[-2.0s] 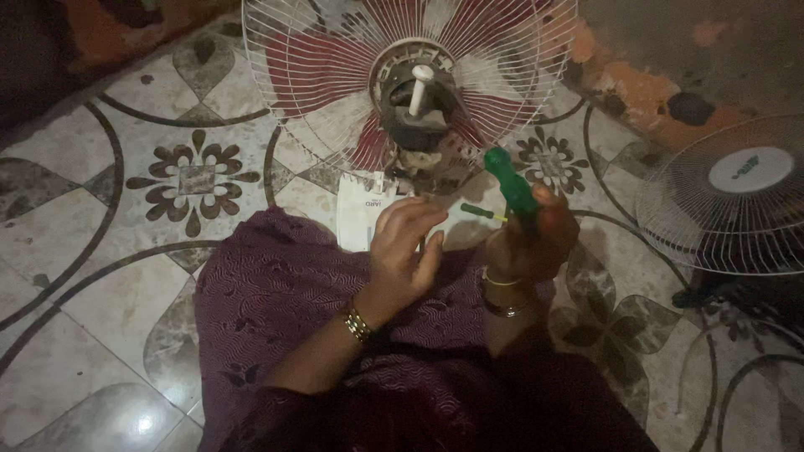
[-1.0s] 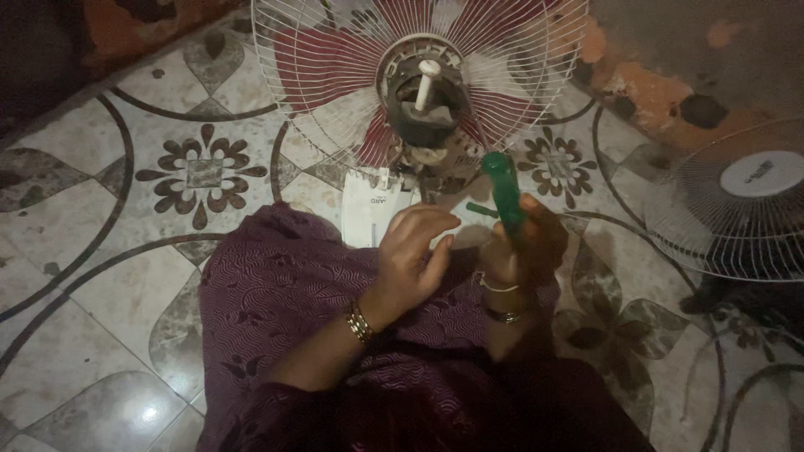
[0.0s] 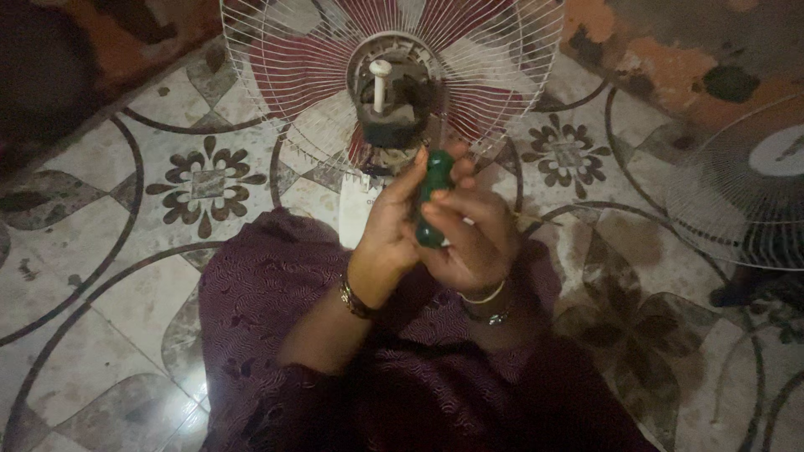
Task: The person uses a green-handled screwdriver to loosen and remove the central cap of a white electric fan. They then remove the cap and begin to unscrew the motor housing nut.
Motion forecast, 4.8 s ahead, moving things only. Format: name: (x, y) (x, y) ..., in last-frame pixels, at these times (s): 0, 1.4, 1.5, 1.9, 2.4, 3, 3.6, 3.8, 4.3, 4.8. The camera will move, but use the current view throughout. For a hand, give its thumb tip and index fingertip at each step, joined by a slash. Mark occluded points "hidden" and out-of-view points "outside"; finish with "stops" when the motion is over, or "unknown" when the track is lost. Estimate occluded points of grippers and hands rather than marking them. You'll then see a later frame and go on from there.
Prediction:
large green-handled screwdriver: (438, 166) (433, 174) (434, 175) (434, 173) (428, 177) (430, 183) (430, 179) (434, 178) (433, 182) (435, 184)
left hand: (416, 149)/(460, 148) (413, 160)/(442, 166) (416, 156)/(442, 166) (417, 170)/(447, 166) (412, 180)/(443, 172) (418, 189)/(438, 175) (414, 181)/(442, 167) (416, 192)/(445, 169) (413, 195)/(441, 178) (421, 201)/(444, 185)
right hand: (401, 232)/(430, 208) (429, 233)/(438, 221) (427, 234)/(443, 219) (431, 235)/(453, 222) (419, 258)/(455, 229) (418, 271)/(419, 235) (422, 269)/(425, 230) (421, 264)/(453, 223) (423, 271)/(448, 232) (422, 275)/(450, 240)

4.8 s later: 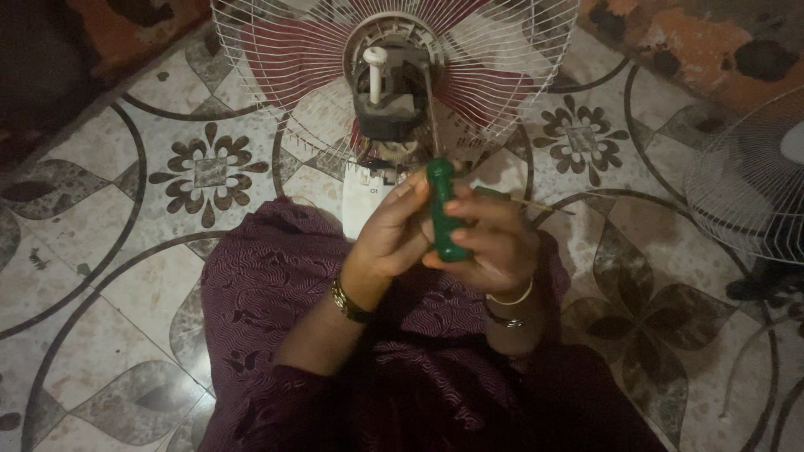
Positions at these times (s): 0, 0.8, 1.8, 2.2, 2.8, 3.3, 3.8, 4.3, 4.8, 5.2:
left hand: (425, 189)/(450, 173) (424, 198)/(453, 179) (430, 202)/(457, 170) (408, 190)/(445, 178) (419, 204)/(456, 172) (412, 199)/(445, 171) (424, 201)/(444, 165) (426, 203)/(444, 172) (423, 204)/(451, 163) (406, 200)/(448, 168)
right hand: (425, 268)/(454, 233) (431, 276)/(442, 213) (412, 254)/(449, 214) (422, 255)/(440, 221) (417, 263)/(442, 230) (419, 268)/(433, 231) (423, 264)/(437, 231) (423, 279)/(424, 227) (415, 271)/(442, 215) (414, 269)/(435, 233)

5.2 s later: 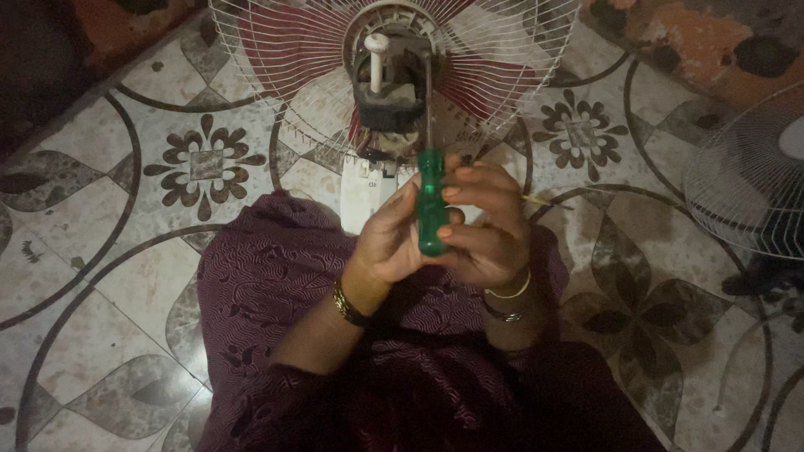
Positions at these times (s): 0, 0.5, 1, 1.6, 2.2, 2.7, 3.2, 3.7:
left hand: (409, 194)/(453, 161) (415, 190)/(454, 159) (415, 193)/(444, 158) (422, 192)/(448, 166) (423, 199)/(444, 171) (423, 193)/(453, 171) (425, 199)/(459, 180) (412, 195)/(446, 176)

